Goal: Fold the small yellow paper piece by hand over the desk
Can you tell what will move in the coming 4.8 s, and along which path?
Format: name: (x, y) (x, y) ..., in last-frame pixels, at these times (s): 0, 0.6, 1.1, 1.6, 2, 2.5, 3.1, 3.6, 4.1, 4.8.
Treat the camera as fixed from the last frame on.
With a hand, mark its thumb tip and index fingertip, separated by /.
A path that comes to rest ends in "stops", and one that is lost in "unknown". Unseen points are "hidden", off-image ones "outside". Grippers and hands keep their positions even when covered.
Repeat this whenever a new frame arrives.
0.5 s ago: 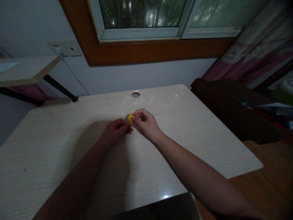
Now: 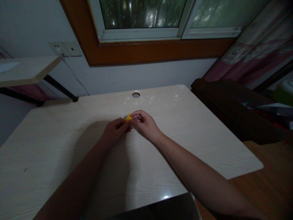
right hand: (131, 121)/(131, 117) (130, 122)/(134, 113) (132, 119)/(134, 113) (132, 119)/(132, 114) (131, 120)/(132, 114) (133, 117)/(134, 112) (132, 119)/(132, 112) (133, 117)/(134, 110) (133, 117)/(134, 111) (130, 122)/(130, 111)

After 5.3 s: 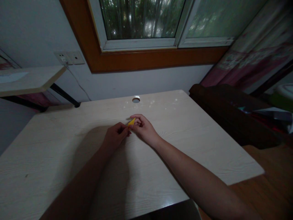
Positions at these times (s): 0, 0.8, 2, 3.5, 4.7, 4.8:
left hand: (129, 128)/(128, 132) (130, 128)/(129, 131) (131, 127)/(129, 130) (130, 127)/(129, 128) (125, 127)/(126, 125) (125, 126)/(125, 125)
right hand: (130, 126)/(131, 118) (132, 123)/(132, 117) (132, 123)/(135, 116) (132, 122)/(134, 118) (132, 125)/(130, 126) (132, 124)/(131, 125)

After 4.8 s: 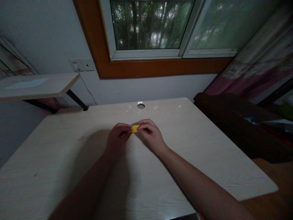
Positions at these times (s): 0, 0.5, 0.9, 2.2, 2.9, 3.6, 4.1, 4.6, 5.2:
left hand: (131, 132)/(132, 130) (133, 133)/(133, 130) (133, 132)/(133, 127) (134, 134)/(134, 140) (131, 130)/(130, 125) (129, 130)/(129, 128) (131, 131)/(132, 131) stops
right hand: (139, 130)/(138, 131) (139, 129)/(141, 126) (138, 131)/(137, 127) (137, 130)/(136, 131) (137, 131)/(136, 130) (135, 136)/(134, 132) (136, 133)/(135, 130) stops

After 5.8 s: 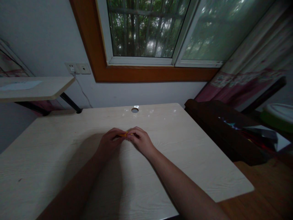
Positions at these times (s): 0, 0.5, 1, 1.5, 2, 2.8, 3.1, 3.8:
right hand: (128, 136)/(127, 136) (129, 136)/(125, 137) (128, 136)/(127, 132) (127, 137)/(128, 129) (127, 137)/(127, 132) (129, 135)/(126, 136) stops

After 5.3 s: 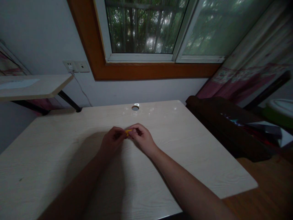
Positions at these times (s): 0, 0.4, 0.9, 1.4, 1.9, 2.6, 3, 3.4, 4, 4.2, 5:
left hand: (126, 135)/(124, 133) (126, 134)/(122, 129) (126, 134)/(124, 131) (127, 133)/(125, 133) (127, 133)/(125, 134) (128, 135)/(126, 133) (128, 135)/(125, 126) (128, 134)/(122, 122) (129, 135)/(124, 124) stops

